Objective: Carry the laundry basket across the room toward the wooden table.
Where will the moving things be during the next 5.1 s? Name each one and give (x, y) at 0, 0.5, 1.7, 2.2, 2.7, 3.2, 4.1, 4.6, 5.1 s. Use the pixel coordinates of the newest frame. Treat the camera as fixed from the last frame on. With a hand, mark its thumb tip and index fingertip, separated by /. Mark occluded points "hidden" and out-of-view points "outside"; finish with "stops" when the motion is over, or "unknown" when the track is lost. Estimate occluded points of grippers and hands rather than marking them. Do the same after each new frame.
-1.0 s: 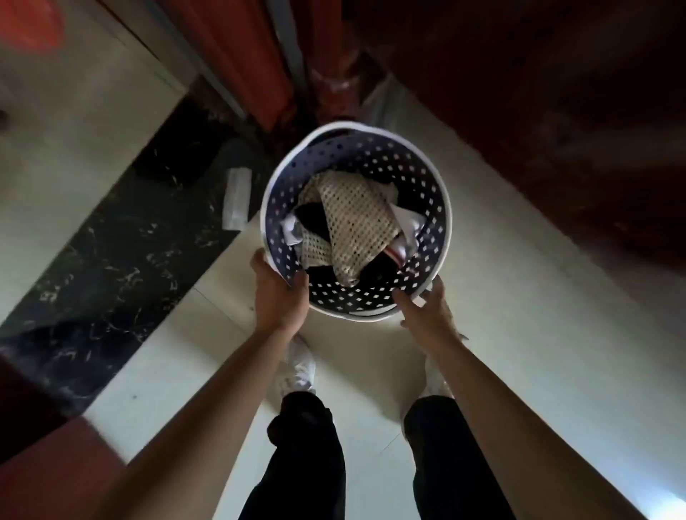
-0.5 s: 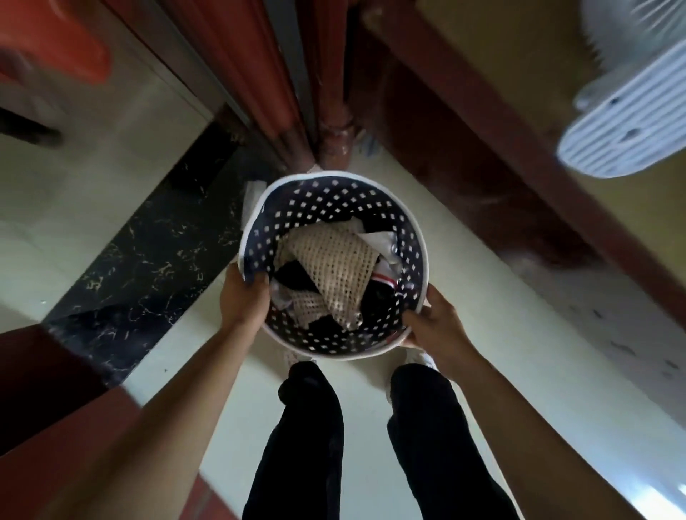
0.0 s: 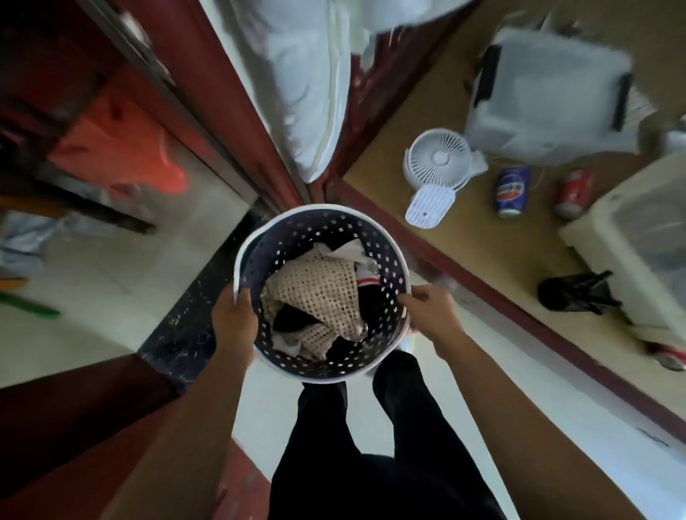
perforated laundry basket with clothes: (323, 294) (338, 298) outside outside hidden hidden hidden hidden hidden
left hand: (246, 290)/(250, 287) (235, 304)/(250, 266) outside outside unknown
right hand: (400, 299)/(395, 306) (422, 361)/(439, 331) outside unknown

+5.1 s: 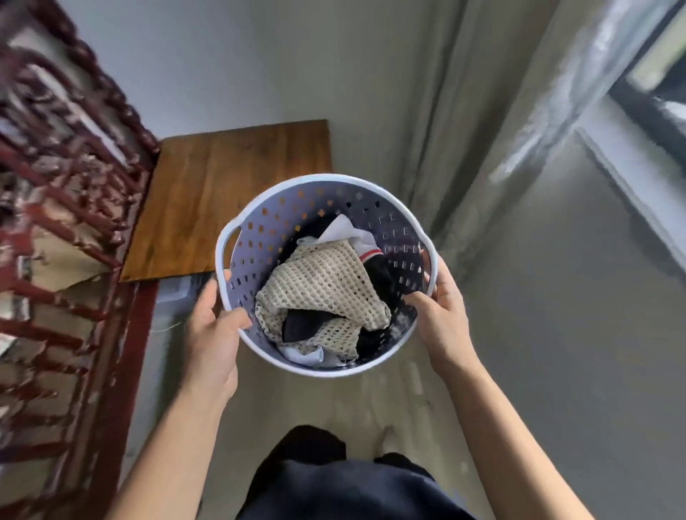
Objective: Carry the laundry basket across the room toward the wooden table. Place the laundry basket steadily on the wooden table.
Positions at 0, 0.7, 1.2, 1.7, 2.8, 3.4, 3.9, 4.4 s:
perforated laundry basket with clothes: (327, 276) (225, 150) (209, 117) (190, 135) (176, 119) (164, 109) (154, 102) (152, 99)
left hand: (249, 321)/(246, 271) (168, 178)/(168, 151) (163, 147)/(159, 119) (148, 158)/(153, 143) (146, 139)/(140, 135) (135, 139)/(119, 133) (132, 123)/(121, 120) (150, 138)/(146, 144)
right hand: (409, 307)/(404, 251) (280, 166)/(269, 120) (257, 122)/(249, 88) (233, 138)/(231, 118) (185, 144)/(220, 124) (181, 127)/(191, 110) (168, 121)/(178, 112) (175, 118)/(184, 112)

